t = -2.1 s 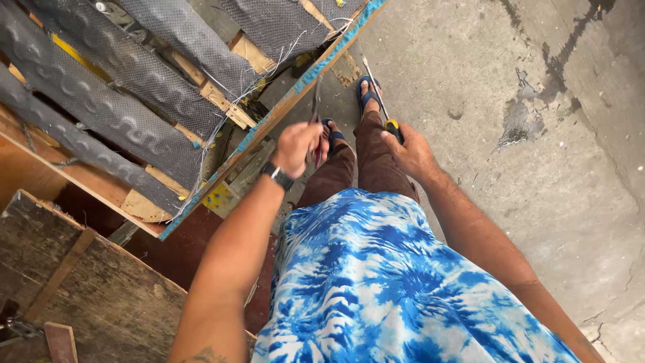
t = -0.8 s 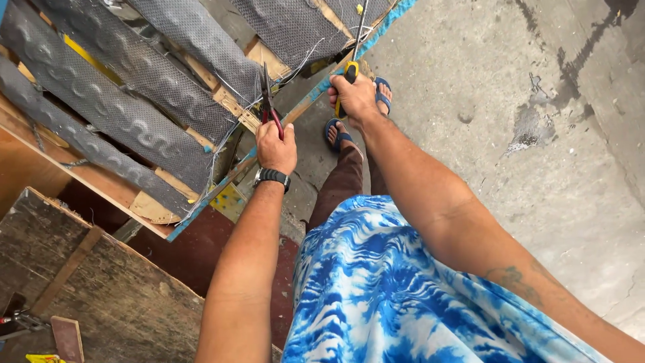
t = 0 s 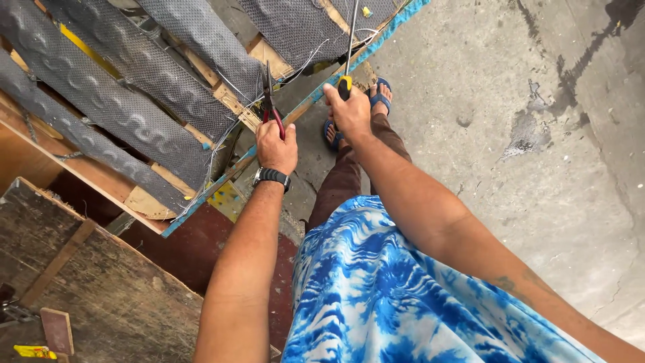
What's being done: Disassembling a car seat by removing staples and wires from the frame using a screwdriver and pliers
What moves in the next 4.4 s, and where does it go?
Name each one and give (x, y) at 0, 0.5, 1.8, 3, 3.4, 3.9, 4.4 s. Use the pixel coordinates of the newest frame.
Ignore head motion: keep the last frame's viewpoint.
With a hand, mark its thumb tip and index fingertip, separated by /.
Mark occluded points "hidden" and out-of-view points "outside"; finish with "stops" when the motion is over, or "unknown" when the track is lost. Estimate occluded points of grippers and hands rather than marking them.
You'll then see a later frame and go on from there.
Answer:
yellow and black screwdriver: (348, 69) (345, 68) (382, 34) (379, 39) (403, 22) (424, 51) (391, 6)
right hand: (326, 88)/(326, 103) (323, 89)/(326, 102) (358, 50)/(364, 62) (358, 57)/(361, 66) (381, 39)/(383, 44) (406, 71)/(419, 69) (388, 24)/(400, 25)

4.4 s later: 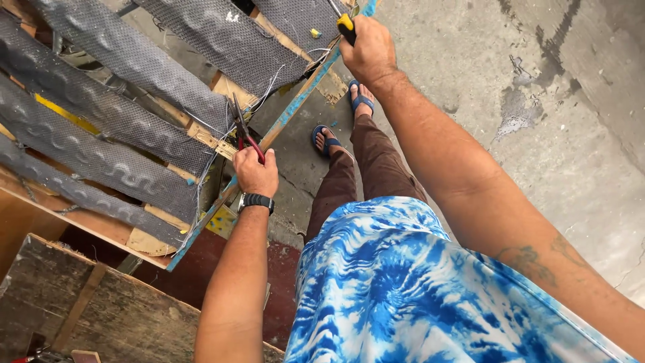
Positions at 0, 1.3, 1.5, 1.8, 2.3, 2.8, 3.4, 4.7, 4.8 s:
yellow and black screwdriver: (342, 18) (382, 92) (387, 87) (387, 89) (390, 82) (384, 74) (365, 87) (510, 73) (512, 70)
red-handled long-nose pliers: (243, 130) (244, 129) (245, 130) (245, 129) (243, 131) (241, 132) (247, 130) (342, 74) (343, 72)
left hand: (271, 150)/(259, 154) (271, 151)/(259, 151) (271, 153)/(259, 150) (270, 154)/(258, 149) (266, 157)/(256, 153) (266, 154)/(255, 162) (269, 154)/(258, 150) (363, 99)/(351, 115) (363, 99)/(352, 115)
right hand: (342, 35)/(354, 35) (388, 105)/(393, 118) (394, 99)/(399, 113) (393, 103)/(388, 117) (391, 98)/(404, 100) (384, 88)/(399, 86) (353, 102)/(362, 132) (503, 94)/(514, 104) (503, 93)/(515, 102)

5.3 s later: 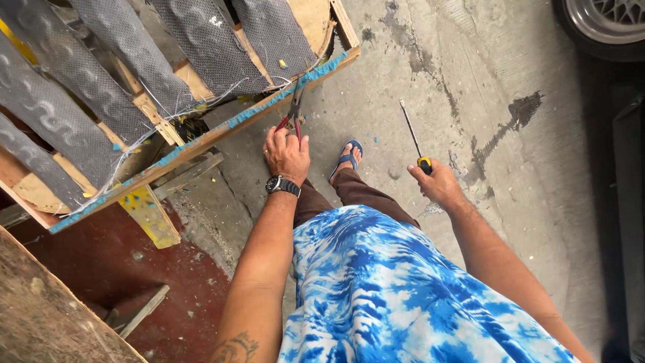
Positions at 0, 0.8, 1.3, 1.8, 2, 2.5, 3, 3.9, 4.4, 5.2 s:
yellow and black screwdriver: (418, 151) (414, 156) (404, 154) (339, 95) (331, 77) (323, 60) (331, 65) (322, 65) (295, 67) (348, 62)
red-handled long-nose pliers: (293, 109) (307, 99) (306, 103) (209, 103) (206, 109) stops
left hand: (307, 135)/(294, 146) (316, 129)/(311, 130) (299, 107)/(306, 128) (227, 122)/(218, 135) (225, 129)/(214, 138) stops
right hand: (411, 167)/(420, 175) (406, 172)/(416, 179) (398, 172)/(408, 179) (331, 119)/(344, 114) (320, 91)/(334, 98) (304, 72)/(318, 85) (310, 80)/(314, 81) (307, 81)/(313, 90) (312, 84)/(317, 79) (331, 64)/(334, 71)

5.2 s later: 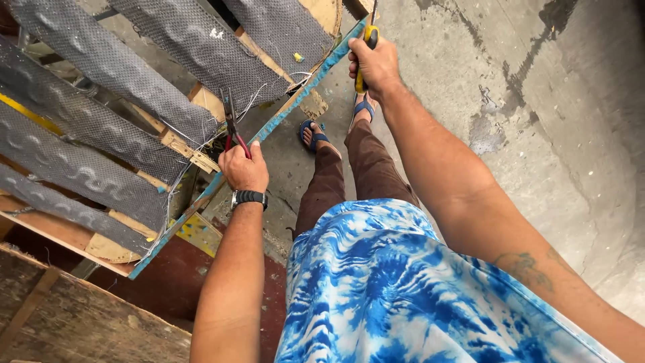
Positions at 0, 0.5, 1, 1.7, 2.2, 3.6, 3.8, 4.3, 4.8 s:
yellow and black screwdriver: (371, 32) (362, 43) (353, 47) (357, 49) (311, 60) (342, 57) (347, 58) (315, 60) (340, 62)
right hand: (352, 41)/(357, 47) (342, 51)/(349, 61) (332, 56)/(341, 67) (338, 66)/(340, 70) (329, 64)/(336, 60) (326, 76)/(332, 80) (334, 78)/(334, 85) (330, 82)/(333, 85) (323, 84)/(325, 92)

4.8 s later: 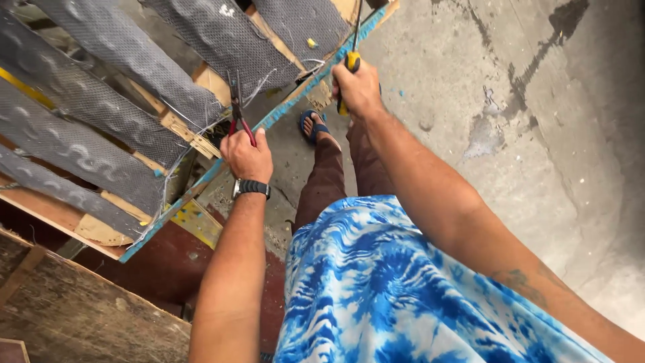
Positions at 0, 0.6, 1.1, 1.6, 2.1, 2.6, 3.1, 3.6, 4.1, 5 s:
yellow and black screwdriver: (355, 50) (355, 40) (333, 46) (320, 68) (337, 48) (286, 33) (284, 37) (331, 16) (295, 39) hidden
left hand: (260, 129)/(251, 140) (263, 129)/(254, 140) (263, 128)/(254, 138) (263, 129)/(254, 140) (263, 128)/(252, 138) (262, 129)/(252, 139) (263, 129)/(253, 140) (263, 129)/(251, 135) (265, 129)/(254, 139) (252, 138)/(257, 153)
right hand: (335, 72)/(337, 81) (342, 54)/(354, 51) (347, 59)/(345, 47) (343, 56)/(348, 48) (357, 61)/(355, 58) (312, 43)/(313, 41) (313, 50)/(317, 35) (325, 52)/(338, 15) (322, 40)/(322, 39) unknown

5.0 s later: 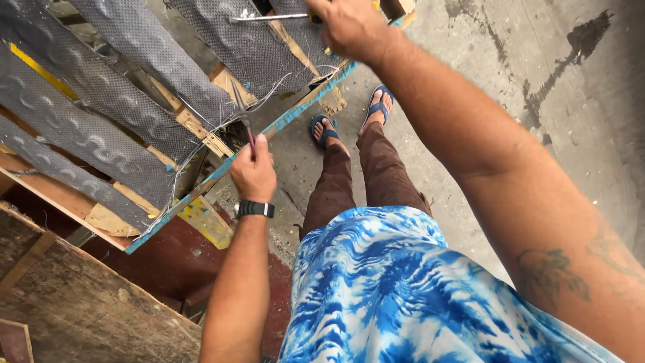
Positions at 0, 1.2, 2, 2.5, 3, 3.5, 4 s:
red-handled long-nose pliers: (246, 121) (357, 77) (353, 73) (364, 76) (398, 77) (304, 244) (247, 278)
left hand: (262, 137)/(266, 152) (308, 87)/(279, 5) (304, 89)/(274, 5) (304, 88)/(274, 7) (321, 50)/(330, 49) (206, 231)/(204, 232) (157, 275)/(153, 274)

